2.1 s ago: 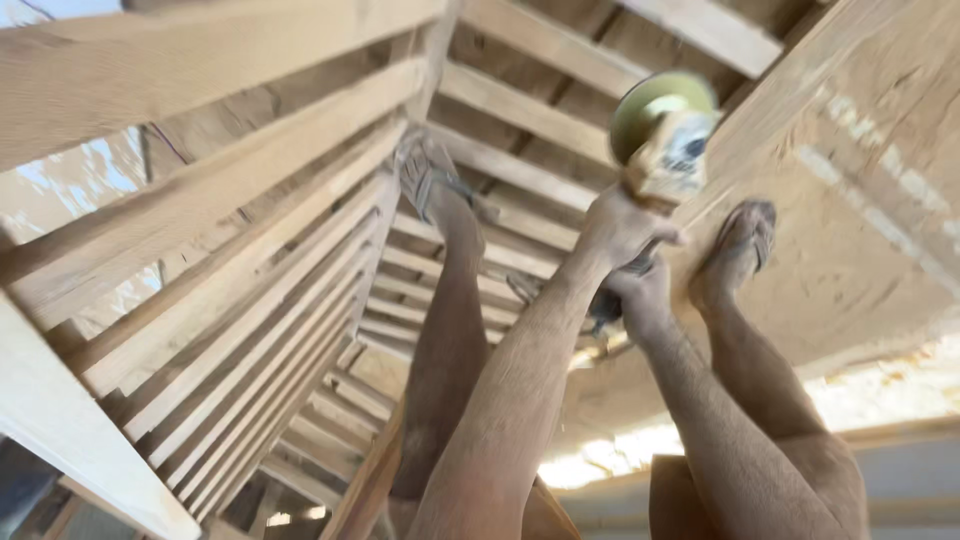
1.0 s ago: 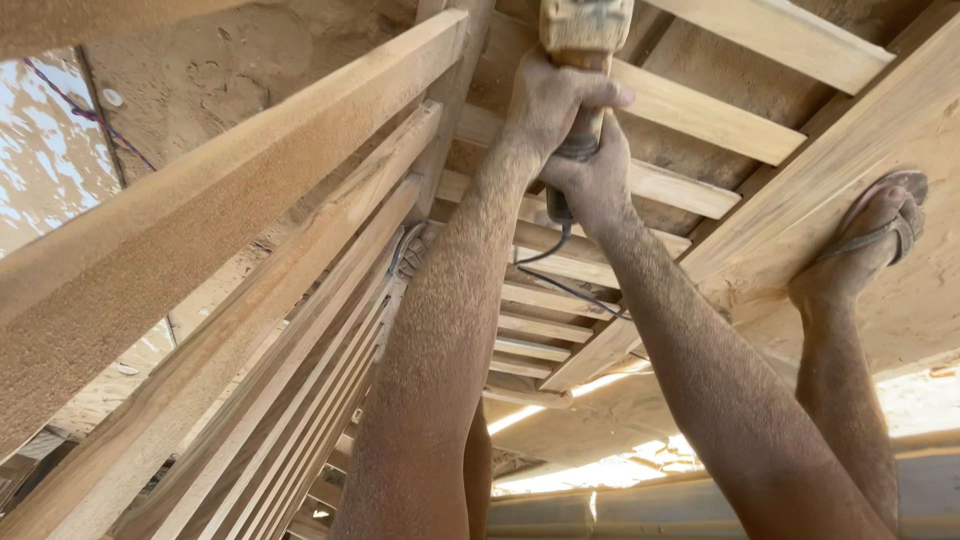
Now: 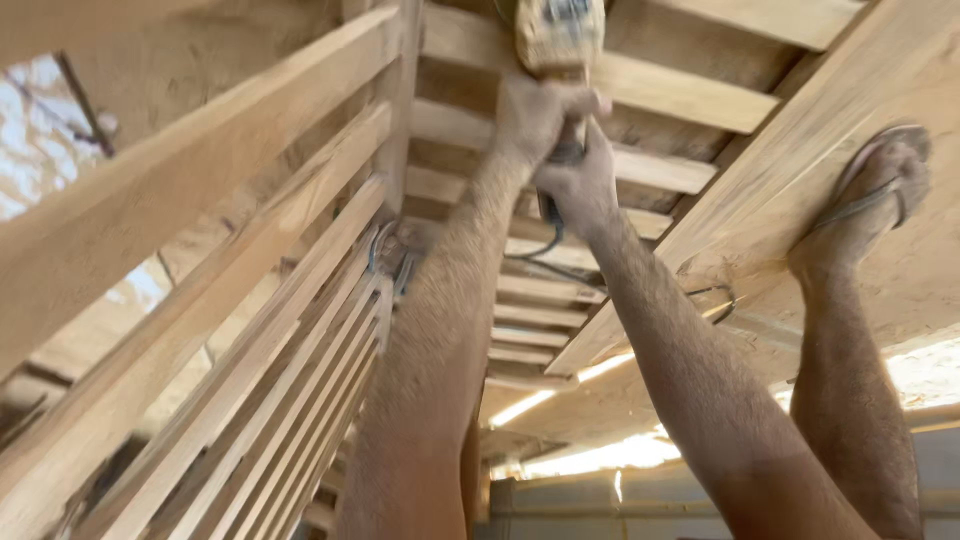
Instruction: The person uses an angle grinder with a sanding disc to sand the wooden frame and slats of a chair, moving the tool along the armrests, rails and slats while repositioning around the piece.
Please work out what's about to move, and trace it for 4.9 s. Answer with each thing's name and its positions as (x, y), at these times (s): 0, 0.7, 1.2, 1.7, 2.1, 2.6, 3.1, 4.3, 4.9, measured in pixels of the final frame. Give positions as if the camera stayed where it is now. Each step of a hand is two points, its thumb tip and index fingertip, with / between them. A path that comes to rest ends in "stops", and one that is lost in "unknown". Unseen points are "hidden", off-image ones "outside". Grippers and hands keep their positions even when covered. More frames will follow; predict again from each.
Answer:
corded angle grinder with sanding disc: (561, 57) (769, 92) (718, 111) (588, 81) (654, 94) (653, 83) (610, 81) (584, 152) (543, 185)
left hand: (600, 105)/(587, 84) (773, 152)/(745, 87) (716, 168)/(697, 98) (609, 131)/(592, 82) (689, 146)/(676, 114) (674, 134)/(650, 71) (639, 138)/(626, 103) (613, 200)/(599, 166) (562, 169)/(547, 127)
right hand: (528, 169)/(552, 128) (673, 181)/(678, 150) (628, 186)/(637, 147) (522, 168)/(540, 133) (596, 191)/(620, 153) (578, 162)/(591, 122) (553, 185)/(563, 160) (552, 241)/(565, 215) (523, 217)/(537, 175)

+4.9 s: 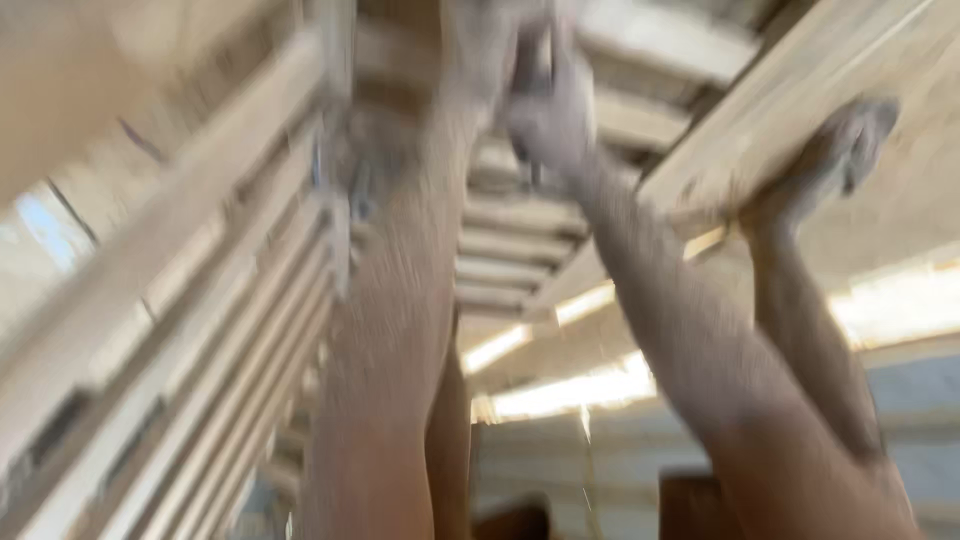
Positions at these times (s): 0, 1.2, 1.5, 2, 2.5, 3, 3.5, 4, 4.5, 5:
corded angle grinder with sanding disc: (533, 60) (633, 31) outside (666, 108) (453, 54) (445, 50) (613, 116) (591, 88) (669, 116) (551, 80)
left hand: (564, 27)/outside (639, 95)/(625, 24) (529, 53)/(509, 6) (670, 182)/(650, 131) (488, 78)/(483, 55) (490, 119)/(482, 88) (612, 169)/(593, 116) (611, 142)/(592, 84) (667, 169)/(651, 98) (562, 141)/(548, 85)
right hand: (504, 108)/(523, 51) (540, 121)/(556, 86) (451, 121)/(493, 52) (581, 216)/(579, 189) (417, 147)/(454, 77) (432, 170)/(464, 114) (531, 193)/(534, 173) (529, 183)/(544, 147) (591, 191)/(604, 151) (489, 176)/(509, 138)

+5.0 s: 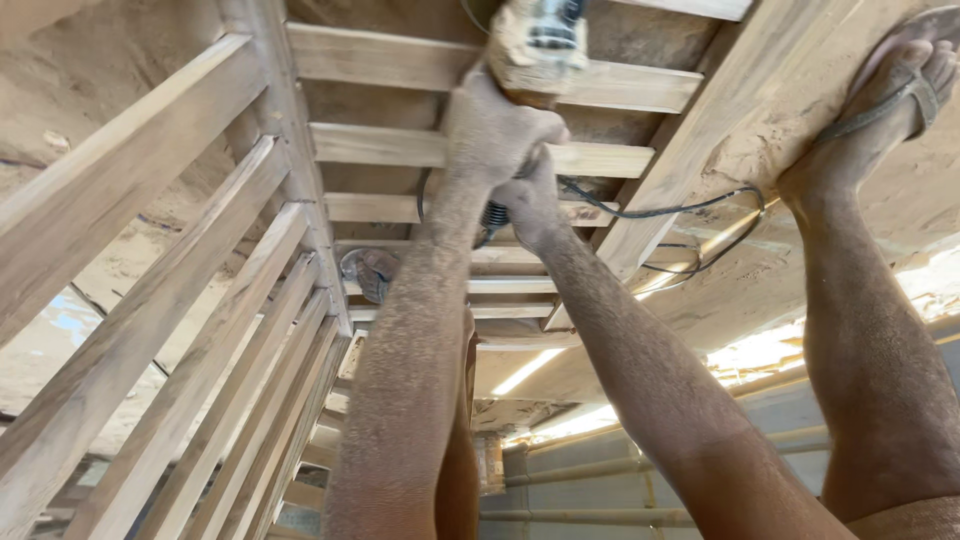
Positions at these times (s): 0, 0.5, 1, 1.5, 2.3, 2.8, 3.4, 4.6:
corded angle grinder with sanding disc: (535, 63) (617, 80) (430, 107) (405, 121) (451, 100) (511, 132) (490, 153) (629, 147)
left hand: (558, 129)/(533, 70) (633, 150)/(613, 107) (481, 155)/(471, 128) (457, 156)/(445, 120) (503, 155)/(488, 124) (551, 181)/(535, 152) (541, 198)/(528, 168) (644, 205)/(616, 145)
right hand: (482, 182)/(499, 140) (553, 196)/(553, 172) (433, 214)/(460, 167) (400, 229)/(420, 162) (468, 219)/(477, 183) (500, 232)/(519, 191) (485, 246)/(505, 206) (569, 239)/(577, 199)

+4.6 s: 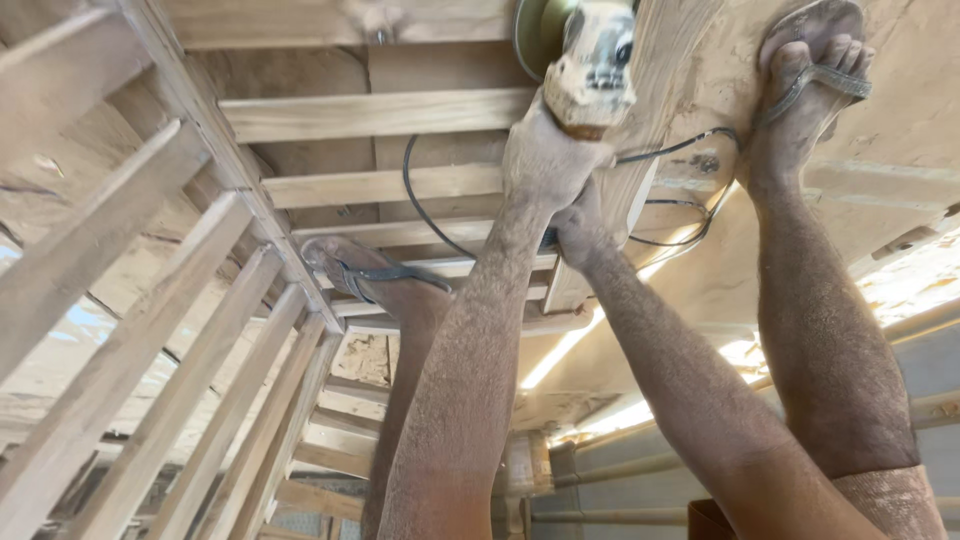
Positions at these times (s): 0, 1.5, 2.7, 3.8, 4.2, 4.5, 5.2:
corded angle grinder with sanding disc: (586, 93) (550, 246) (869, 371) outside outside outside outside
left hand: (609, 155)/(573, 93) (627, 266)/(605, 217) outside/(930, 393) (482, 7)/outside outside outside outside
right hand: (533, 205)/(545, 161) outside outside outside outside outside outside

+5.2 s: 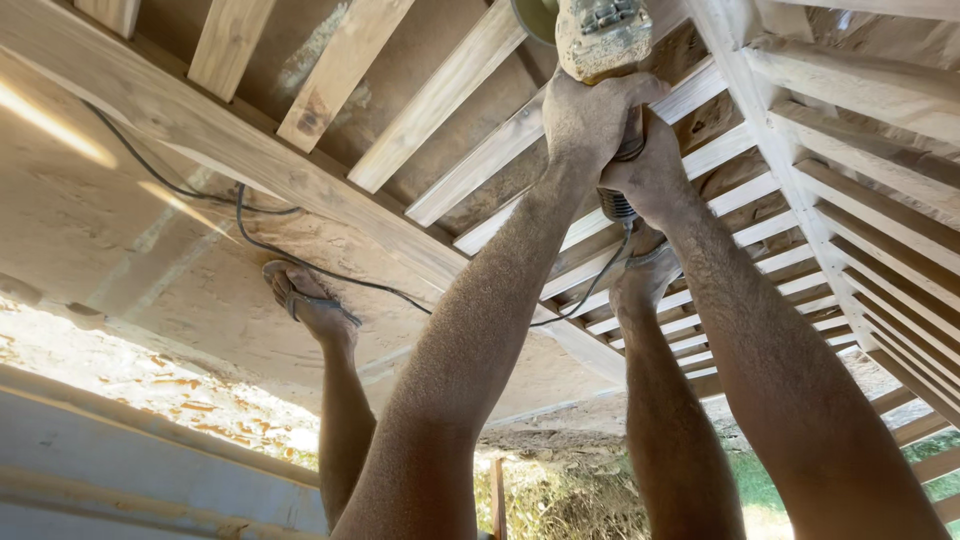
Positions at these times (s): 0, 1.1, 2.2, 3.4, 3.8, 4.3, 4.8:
corded angle grinder with sanding disc: (606, 60) (435, 196) (464, 196) (459, 157) (421, 154) (494, 126) (471, 129)
left hand: (658, 87)/(626, 66) (489, 206)/(482, 189) (506, 209)/(503, 191) (489, 165)/(487, 142) (439, 153)/(448, 140) (521, 137)/(512, 123) (516, 159)/(511, 150)
right hand: (579, 168)/(598, 113) (494, 267)/(504, 212) (516, 261)/(528, 200) (479, 222)/(495, 169) (457, 214)/(466, 159) (475, 210)/(496, 156) (469, 221)/(494, 171)

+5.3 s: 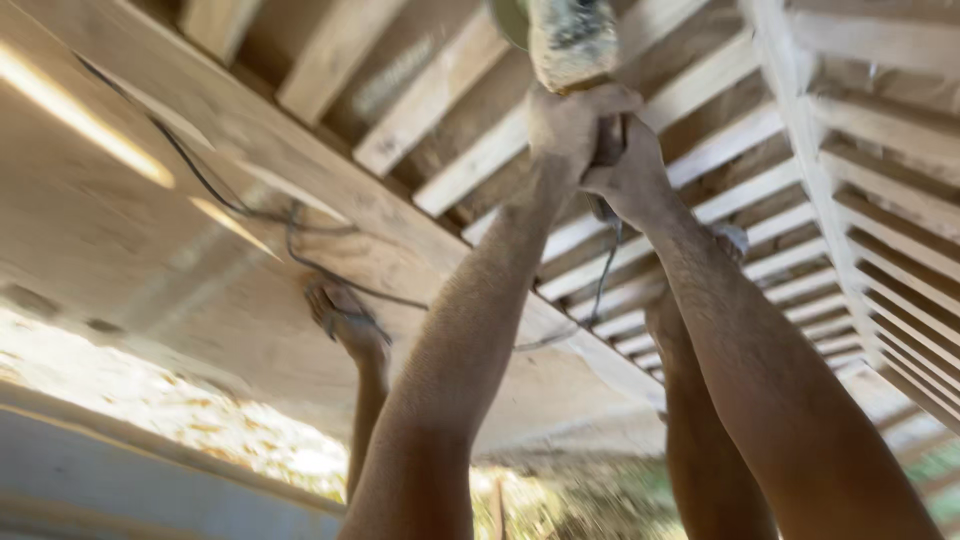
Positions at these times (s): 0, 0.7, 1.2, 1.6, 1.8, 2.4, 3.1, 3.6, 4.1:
corded angle grinder with sanding disc: (576, 63) (620, 33) (555, 110) (500, 147) (465, 168) (648, 110) (476, 136) (460, 115) outside
left hand: (622, 99)/(601, 81) (673, 58)/(643, 38) (595, 121)/(582, 111) (539, 173)/(530, 157) (509, 194)/(501, 177) (668, 167)/(641, 148) (465, 100)/(479, 96) (499, 111)/(494, 104) (630, 37)/(611, 27)
right hand: (559, 176)/(577, 122) (588, 148)/(602, 103) (538, 194)/(549, 148) (491, 230)/(501, 198) (477, 250)/(493, 205) (621, 224)/(642, 203) (455, 185)/(458, 132) (499, 184)/(508, 123) (542, 132)/(559, 84)

